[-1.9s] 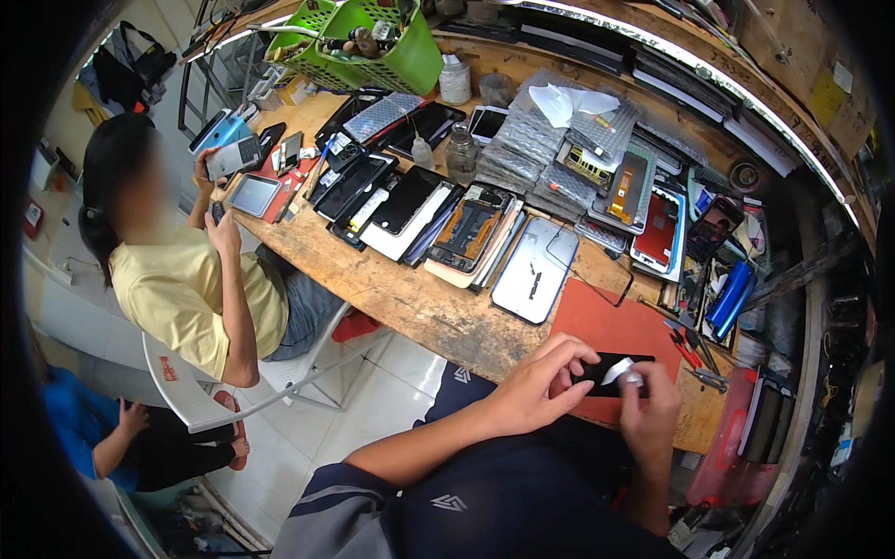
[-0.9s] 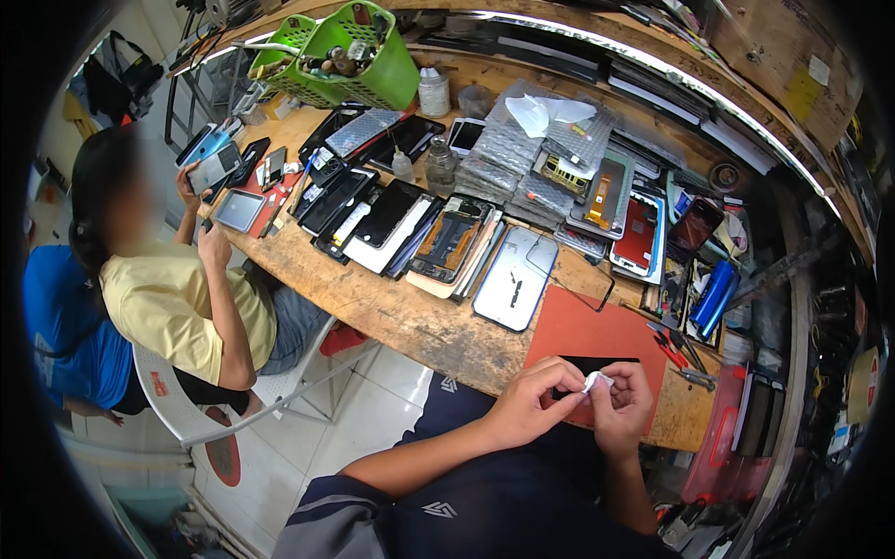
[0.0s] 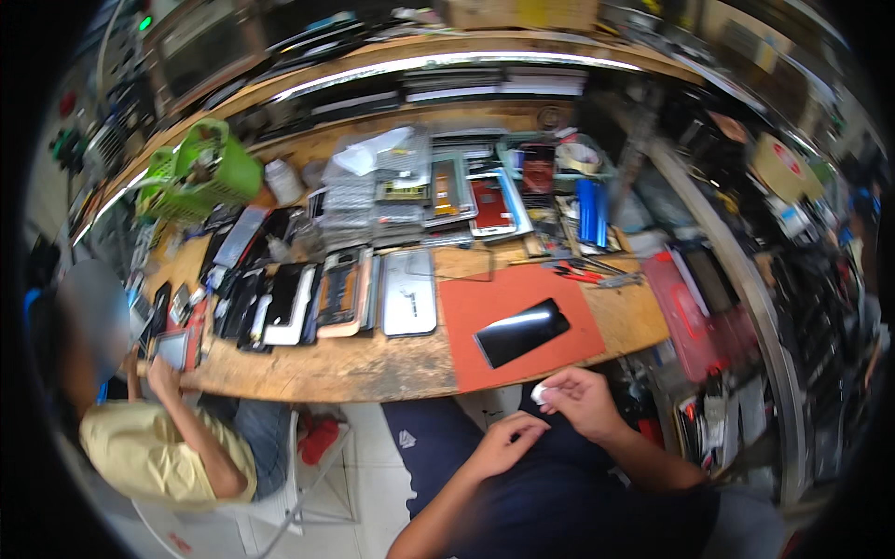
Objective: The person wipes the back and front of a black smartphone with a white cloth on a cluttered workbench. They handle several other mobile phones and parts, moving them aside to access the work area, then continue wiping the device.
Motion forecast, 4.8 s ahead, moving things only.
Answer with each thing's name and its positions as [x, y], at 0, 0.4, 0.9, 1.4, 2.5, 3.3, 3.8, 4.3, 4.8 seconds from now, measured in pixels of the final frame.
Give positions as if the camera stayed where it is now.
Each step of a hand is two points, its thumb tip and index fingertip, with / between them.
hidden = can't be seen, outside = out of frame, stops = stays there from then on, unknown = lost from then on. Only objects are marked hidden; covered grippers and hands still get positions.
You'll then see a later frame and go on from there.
small white cloth: [540, 395] [611, 447] [692, 499] [750, 529] [725, 529] [730, 531] [649, 487] [556, 422] [533, 425]
left hand: [537, 431]/[544, 425] [561, 397]/[567, 386] [629, 483]/[636, 476] [651, 500]/[656, 494] [657, 485]/[661, 479] [661, 478]/[664, 472] [607, 410]/[608, 403] [363, 387]/[362, 380] [248, 324]/[234, 314]
right hand: [541, 391]/[540, 384] [492, 420]/[493, 412] [677, 466]/[685, 463] [745, 530]/[750, 523] [720, 530]/[726, 520] [730, 531]/[735, 522] [690, 490]/[698, 486] [546, 424]/[540, 422] [504, 396]/[507, 395]

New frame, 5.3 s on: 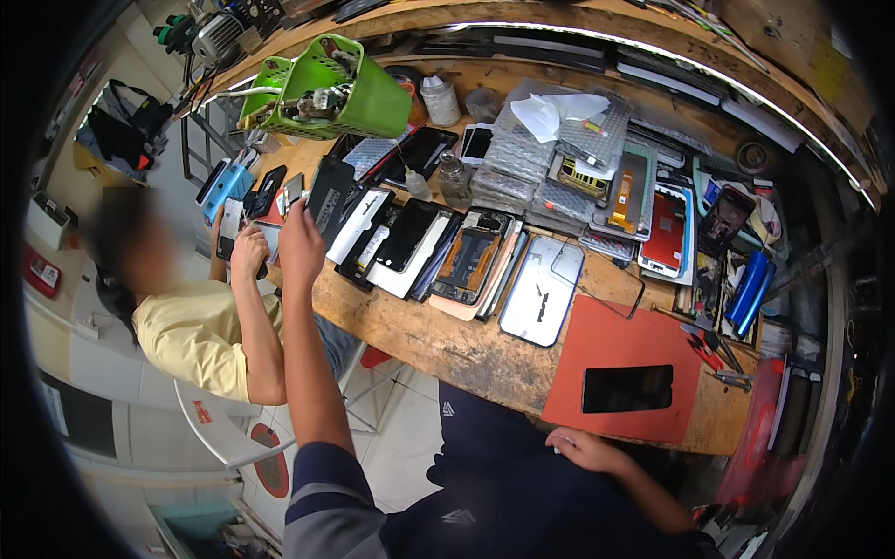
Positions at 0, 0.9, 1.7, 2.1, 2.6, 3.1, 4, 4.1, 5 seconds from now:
small white cloth: [562, 446] hidden hidden hidden [644, 398] [669, 390] hidden hidden hidden
black smartphone with pink wallpaper: [327, 200] [623, 332] [653, 325] [637, 324] [644, 329] [668, 322] [640, 333] [641, 333] [639, 318]
left hand: [309, 215]/[308, 203] [572, 321]/[616, 296] [632, 349]/[582, 263] [616, 351]/[561, 265] [614, 350]/[575, 256] [616, 315]/[595, 259] [622, 309]/[574, 251] [626, 313]/[573, 252] [642, 304]/[600, 246]
right hand: [555, 439]/[553, 444] [632, 379]/[625, 374] [637, 385]/[655, 352] [623, 388]/[638, 350] [630, 387]/[631, 363] [659, 377]/[650, 360] [624, 401]/[638, 374] [625, 400]/[640, 374] [633, 351]/[631, 338]

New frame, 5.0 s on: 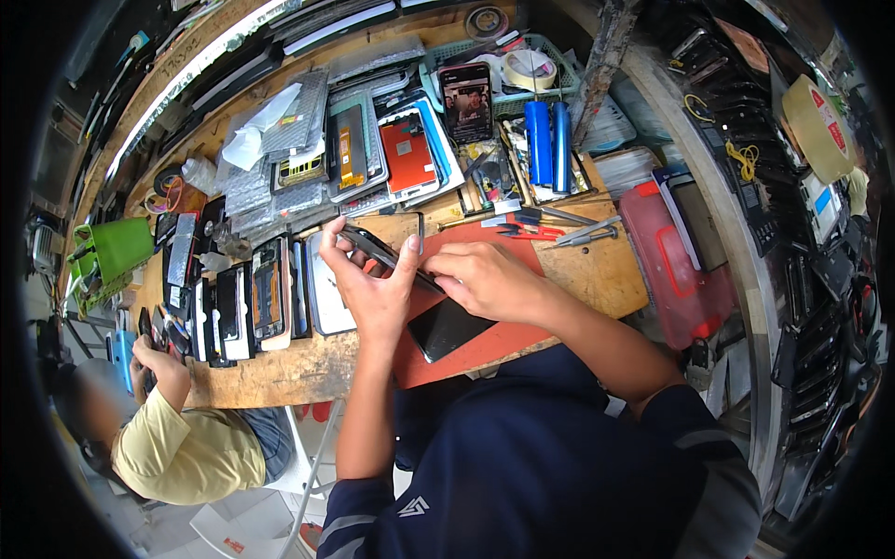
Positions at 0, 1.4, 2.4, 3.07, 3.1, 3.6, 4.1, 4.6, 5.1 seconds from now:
small white cloth: hidden hidden [397, 223] [475, 302] [474, 302] [474, 293] [475, 304] [481, 309] [469, 302]
black smartphone with pink wallpaper: [393, 259] [385, 260] [378, 256] [411, 277] [411, 277] [404, 280] [392, 280] [397, 277] [402, 273]
left hand: [411, 237]/[340, 217] [389, 263]/[331, 220] [395, 257]/[324, 217] [407, 285]/[364, 216] [407, 285]/[365, 215] [388, 277]/[359, 209] [350, 280]/[348, 213] [351, 276]/[359, 210] [325, 264]/[359, 207]
right hand: [441, 281]/[431, 271] [439, 278]/[436, 278] [368, 242]/[366, 222] [445, 325]/[429, 259] [446, 324]/[430, 259] [449, 307]/[431, 250] [459, 264]/[432, 245] [455, 267]/[447, 264] [431, 320]/[439, 266]

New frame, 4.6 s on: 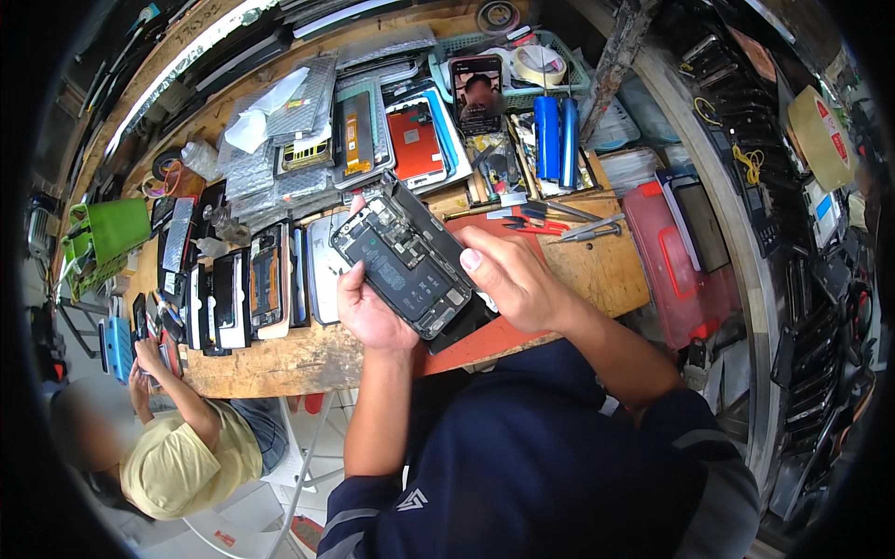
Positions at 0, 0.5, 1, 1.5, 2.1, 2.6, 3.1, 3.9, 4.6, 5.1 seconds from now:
small white cloth: [488, 300] [475, 293] [521, 260] [501, 281] [474, 308] [463, 309] [485, 300] [484, 318] [452, 286] [371, 330]
black smartphone with pink wallpaper: [403, 266] [407, 262] [470, 214] [519, 196] stops
left hand: [355, 263]/[365, 197] [328, 251]/[365, 194] [445, 219]/[473, 180] [456, 286]/[472, 272] [466, 316]/[451, 285] [444, 304]/[446, 302] [485, 318]/[479, 314] [474, 319]/[466, 301] [442, 305]/[433, 298] [385, 336]/[350, 317]
right hand: [464, 256]/[454, 254] [436, 310]/[445, 256] [485, 276]/[513, 207] [515, 234]/[554, 203] [473, 307]/[450, 274] [462, 325]/[465, 300] [486, 294]/[477, 292] [488, 308]/[484, 297] [447, 284]/[444, 280] [369, 340]/[374, 333]

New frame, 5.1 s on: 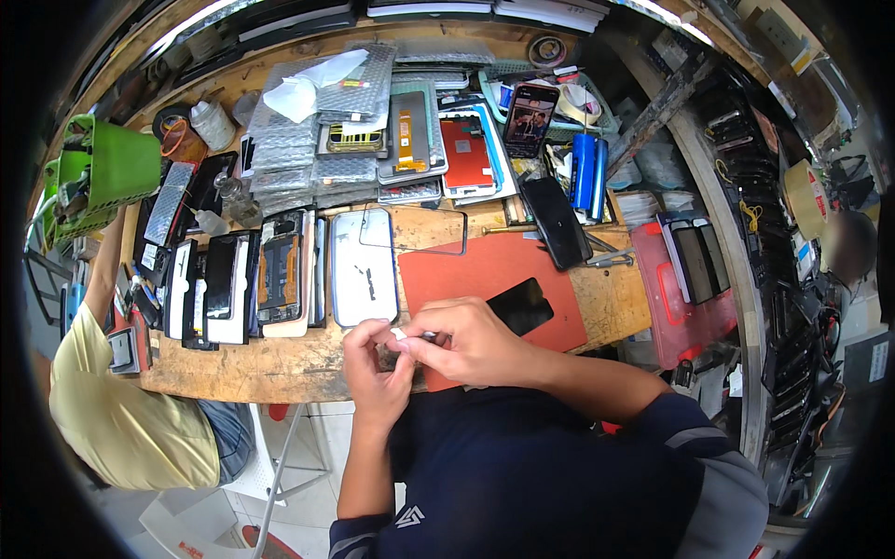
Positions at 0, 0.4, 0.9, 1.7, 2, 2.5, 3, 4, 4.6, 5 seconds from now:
small white cloth: [404, 337] [457, 167] [547, 165] [433, 205] [355, 208] [231, 168] [233, 154] hidden [473, 329] [453, 348]
black phone screen panel with notch: [503, 314] [503, 314] [502, 324] [487, 331] stops
left hand: [412, 345]/[381, 321] [298, 383]/[286, 375] [472, 359]/[480, 300] [260, 366]/[265, 363] [269, 360]/[280, 365] [275, 357]/[281, 361] [280, 361]/[286, 365] [259, 361]/[264, 364] stops
right hand: [409, 347]/[410, 340] [444, 188]/[442, 173] [552, 172]/[547, 160] [437, 212]/[434, 205] [352, 210]/[351, 201] [244, 166]/[235, 166] [248, 165]/[242, 167] [223, 186]/[223, 180] [495, 339]/[476, 330] [470, 352]/[452, 340]

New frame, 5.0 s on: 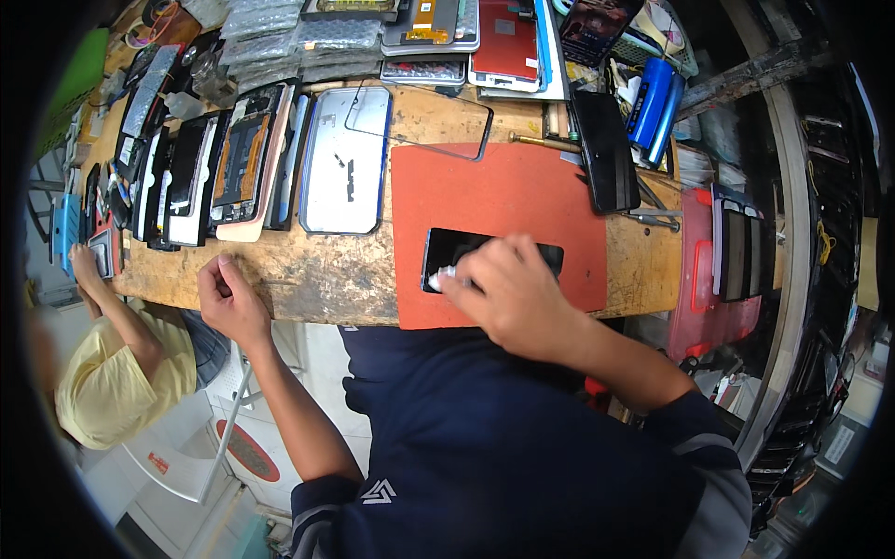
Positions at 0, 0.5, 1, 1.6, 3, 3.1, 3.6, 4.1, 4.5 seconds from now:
small white cloth: [442, 278] [429, 281] [428, 270] [439, 246] [530, 293] [474, 294] [425, 289] [573, 321] [502, 361]
left hand: [220, 257]/[227, 260] [223, 256]/[229, 258] [224, 255]/[230, 258] [224, 254]/[231, 259] [216, 258]/[222, 261] [216, 256]/[222, 261] [215, 256]/[221, 261] [263, 282]/[266, 280] [507, 373]/[517, 346]
right hand: [463, 287]/[443, 268] [457, 287]/[443, 266] [453, 284]/[438, 265] [463, 269]/[445, 256] [527, 318]/[522, 300] [495, 321]/[492, 305] [455, 325]/[455, 311] [588, 334]/[584, 323] [509, 368]/[501, 357]

